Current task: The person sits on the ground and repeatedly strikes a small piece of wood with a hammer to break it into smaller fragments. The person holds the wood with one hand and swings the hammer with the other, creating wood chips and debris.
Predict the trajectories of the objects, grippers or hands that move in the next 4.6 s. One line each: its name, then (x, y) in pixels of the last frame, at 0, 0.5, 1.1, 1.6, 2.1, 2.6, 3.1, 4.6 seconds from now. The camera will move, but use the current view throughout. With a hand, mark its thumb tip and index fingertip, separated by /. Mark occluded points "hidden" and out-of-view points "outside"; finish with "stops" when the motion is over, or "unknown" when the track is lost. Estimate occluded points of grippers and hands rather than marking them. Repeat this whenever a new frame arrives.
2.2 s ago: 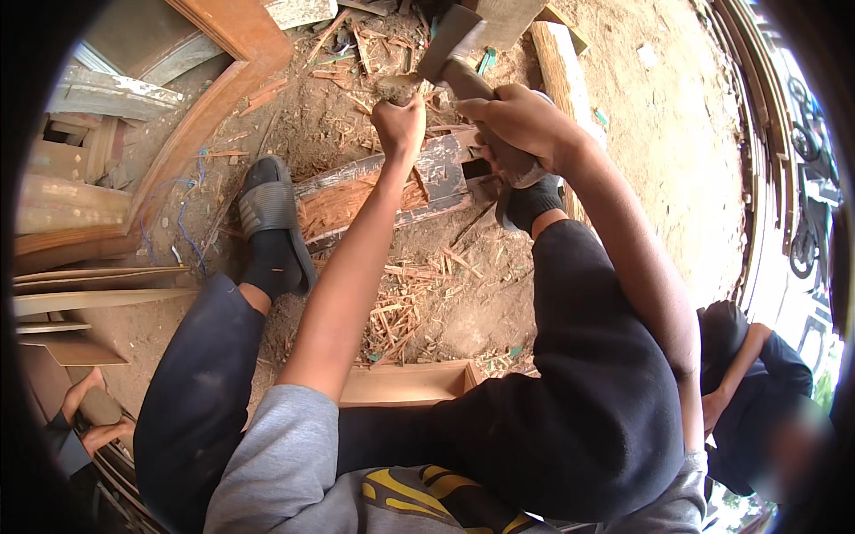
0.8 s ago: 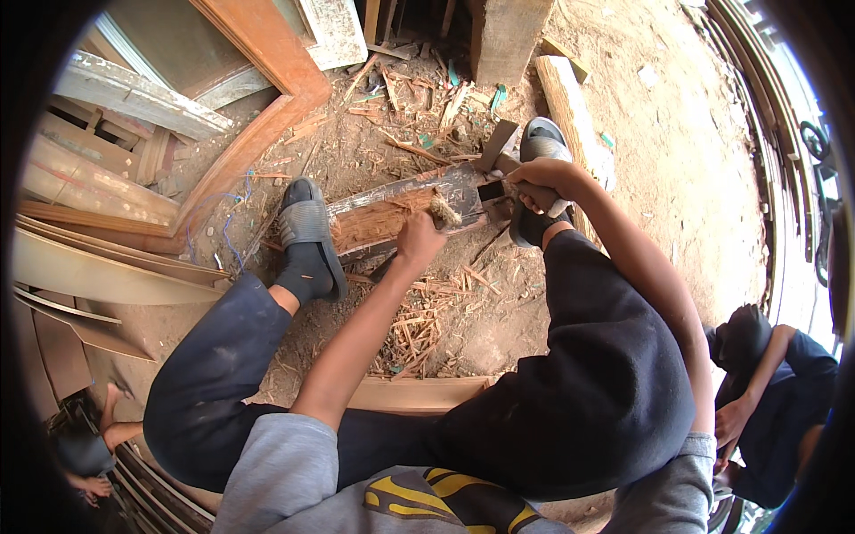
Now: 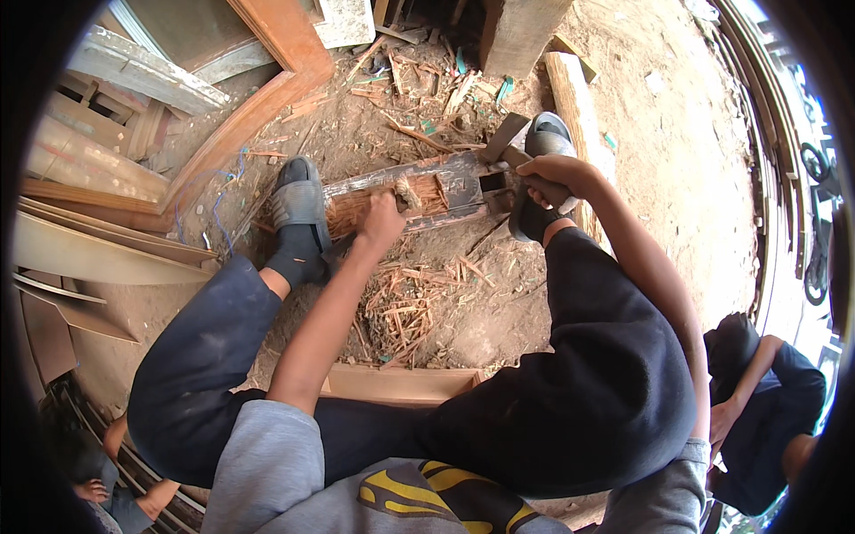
hatchet-like hammer with wooden handle: (522, 162) (523, 161) (531, 165) (530, 165) (536, 150) (514, 150) (420, 123) (445, 209)
chisel with frayed handle: (382, 220) (340, 204) (402, 236) (323, 92) (303, 152) (343, 149) (338, 148) (335, 159)
left hand: (408, 210)/(390, 206) (354, 170)/(365, 153) (423, 192)/(473, 154) (410, 49)/(375, 72) (333, 111)/(318, 126) (358, 117)/(354, 130) (362, 127)/(361, 127) (363, 140)/(363, 142)
right hand: (518, 171)/(532, 184) (521, 171)/(531, 185) (528, 172)/(536, 192) (526, 176)/(535, 190) (536, 170)/(536, 145) (508, 168)/(523, 164) (412, 145)/(431, 152) (441, 221)/(458, 232)

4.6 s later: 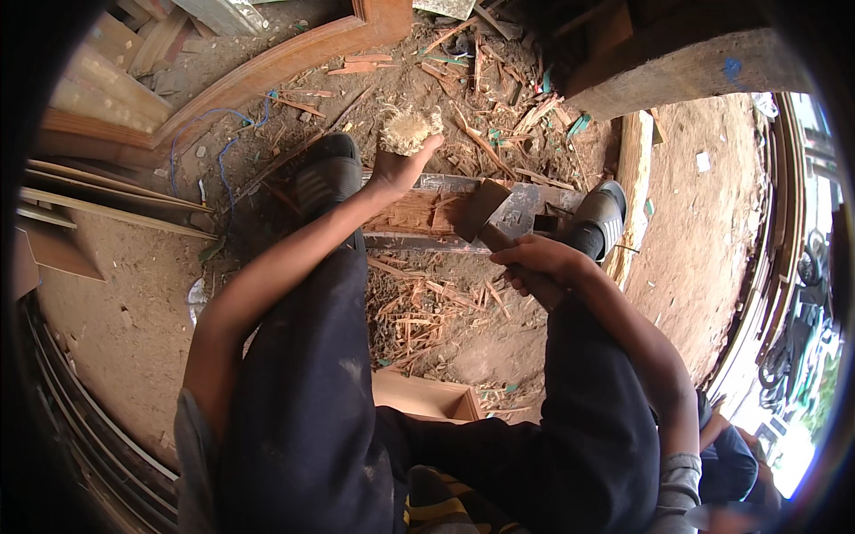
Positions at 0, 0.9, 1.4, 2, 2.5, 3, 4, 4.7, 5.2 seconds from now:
hatchet-like hammer with wooden handle: (500, 243) (456, 143) (472, 154) (456, 151) (475, 146) (485, 139) (618, 89) (514, 27) (542, 71)
chisel with frayed handle: (405, 158) (409, 151) (412, 154) (405, 155) (433, 160) (433, 160) (421, 148) (399, 144) (404, 146)
left hand: (436, 139)/(431, 139) (443, 128)/(443, 115) (454, 131)/(448, 116) (443, 134)/(434, 113) (373, 518)/(338, 487) unknown
right hand: (493, 256)/(505, 270) (453, 186)/(464, 180) (465, 181)/(491, 184) (442, 172)/(467, 179) (456, 172)/(480, 181) (464, 166)/(484, 172) (583, 50)/(575, 63) (469, 53)/(494, 67) outside/(501, 35)

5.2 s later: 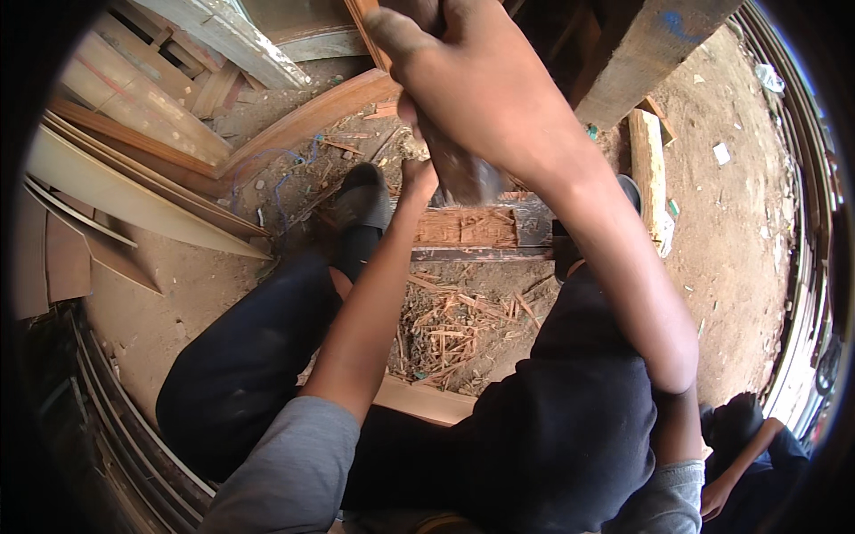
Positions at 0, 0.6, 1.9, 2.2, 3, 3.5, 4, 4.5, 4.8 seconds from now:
hatchet-like hammer with wooden handle: (434, 67) (443, 85) (519, 186) (523, 200) (525, 203) (525, 200) (557, 104) (474, 140) (487, 102)
chisel with frayed handle: (419, 171) (413, 168) (415, 162) (419, 163) (426, 160) (437, 163) (427, 152) (424, 160) (423, 165)
left hand: (441, 142)/(439, 141) (437, 141)/(435, 144) (423, 134)/(418, 142) (435, 130)/(428, 134) (445, 117)/(431, 125) (448, 128)/(446, 140) (446, 126)/(444, 127) (437, 136)/(441, 138) (434, 133)/(445, 136)
right hand: (376, 41)/(413, 56) (402, 88)/(433, 107) (502, 195)/(508, 209) (515, 207)/(519, 226) (515, 211)/(522, 227) (514, 205)/(522, 220) (550, 90)/(539, 78) (464, 144)/(473, 155) (488, 39)/(491, 34)

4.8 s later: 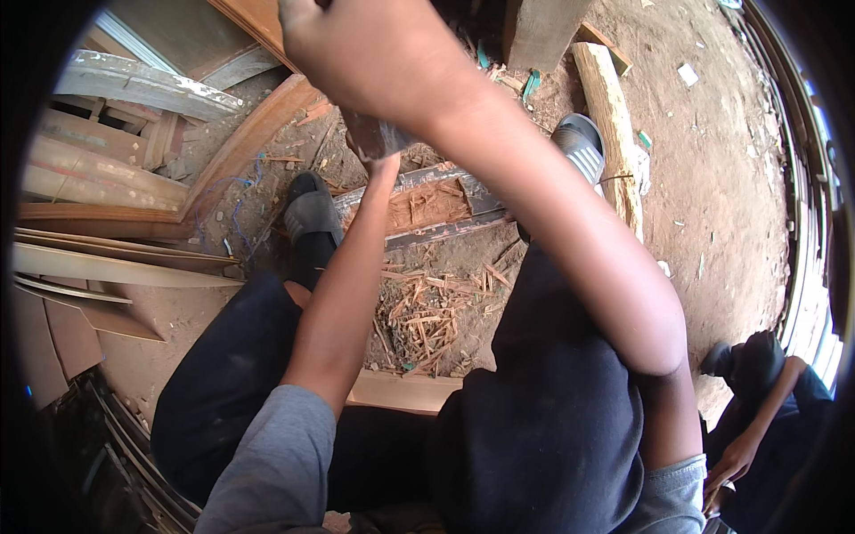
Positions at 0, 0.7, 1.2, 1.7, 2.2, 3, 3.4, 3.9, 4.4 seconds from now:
hatchet-like hammer with wooden handle: (354, 80) (333, 79) (295, 60) (279, 87) (355, 126) (442, 111) (501, 147) (518, 148) (520, 149)
chisel with frayed handle: (360, 155) (363, 165) hidden hidden hidden (367, 143) (370, 161) (368, 139) (373, 139)
left hand: (369, 119)/(380, 118) (375, 121)/(376, 124) (376, 116)/(378, 120) (375, 129)/(377, 133) (382, 127)/(384, 131) (369, 111)/(373, 126) (395, 115)/(385, 120) (371, 95)/(371, 108) (376, 102)/(379, 114)
right hand: (321, 17)/(342, 7) (325, 103)/(349, 77) (253, 3)/outside (253, 92)/(286, 85) (328, 130)/(362, 151) (427, 121)/(434, 137) (490, 164)/(494, 167) (507, 138)/(506, 146) (510, 138)/(509, 150)

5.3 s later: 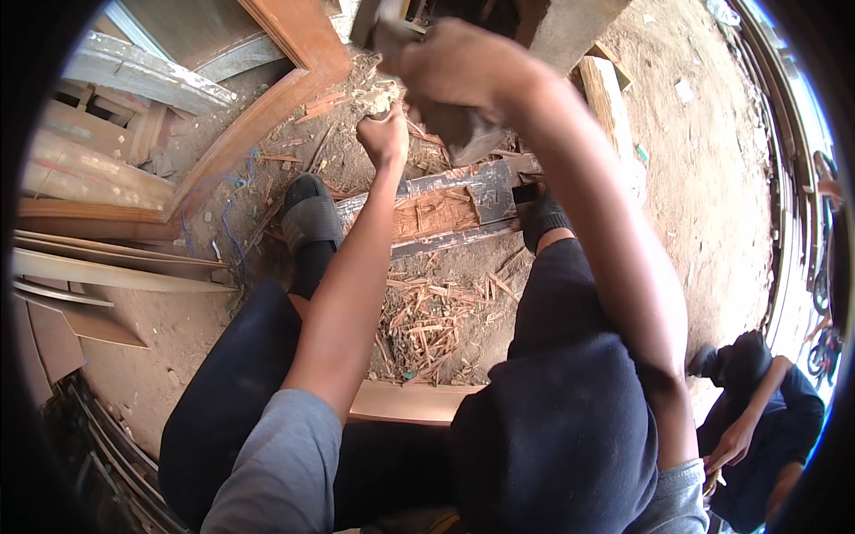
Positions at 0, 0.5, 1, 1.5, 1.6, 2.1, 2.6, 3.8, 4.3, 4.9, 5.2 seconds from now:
hatchet-like hammer with wooden handle: (414, 64) (391, 71) (368, 97) (390, 13) (377, 99) (501, 122) (495, 142) (406, 48) (420, 80) (442, 95) (499, 143)
chisel with frayed handle: (382, 131) (381, 132) (374, 139) (388, 131) (373, 140) (388, 141) (389, 146) (396, 134) (397, 135) (406, 131) (395, 145)
left hand: (398, 103)/(403, 116) (398, 104)/(397, 114) (398, 114)/(400, 126) (397, 110)/(403, 121) (399, 114)/(403, 121) (394, 105)/(396, 120) (402, 108)/(397, 117) (408, 107)/(409, 119) (410, 120)/(412, 129) (413, 110)/(414, 122) (416, 98)/(366, 81)
right hand: (404, 71)/(409, 65) (363, 102)/(394, 112) (369, 121)/(392, 127) (402, 63)/(430, 70) (399, 109)/(423, 112) (481, 128)/(485, 145) (474, 172)/(474, 177) (400, 72)/(405, 70) (419, 101)/(443, 127) (431, 117)/(453, 133) (489, 155)/(496, 172)

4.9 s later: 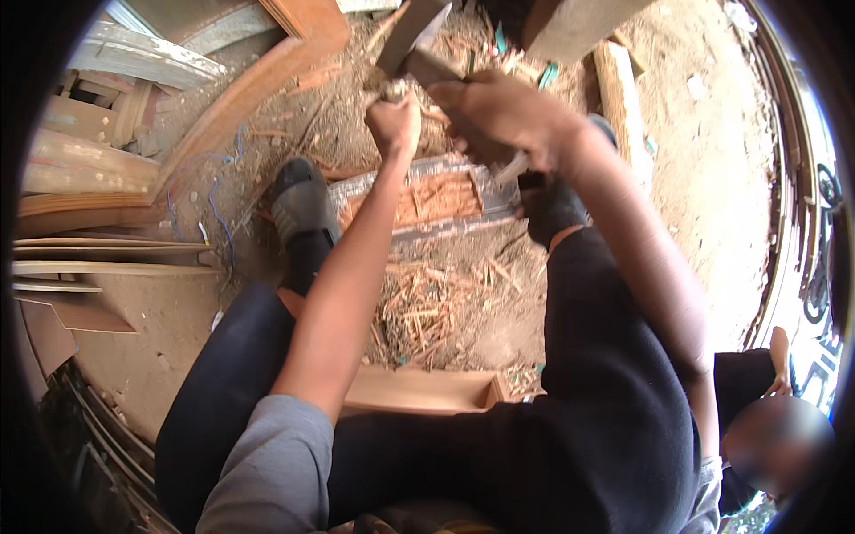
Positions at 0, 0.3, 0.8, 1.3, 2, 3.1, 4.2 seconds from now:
hatchet-like hammer with wooden handle: (444, 83) (502, 133) (523, 154) (520, 153) (462, 155) (494, 147) (494, 147)
chisel with frayed handle: (394, 115) (385, 131) (386, 126) (340, 144) (342, 160) stops
left hand: (402, 93)/(403, 105) (407, 81)/(353, 62) (414, 63)/(390, 73) (335, 110)/(323, 109) unknown
right hand: (426, 103)/(448, 120) (485, 143)/(491, 160) (505, 161)/(505, 176) (500, 161)/(500, 177) (450, 145)/(457, 135) (431, 182)/(434, 183) (385, 173)/(390, 174)

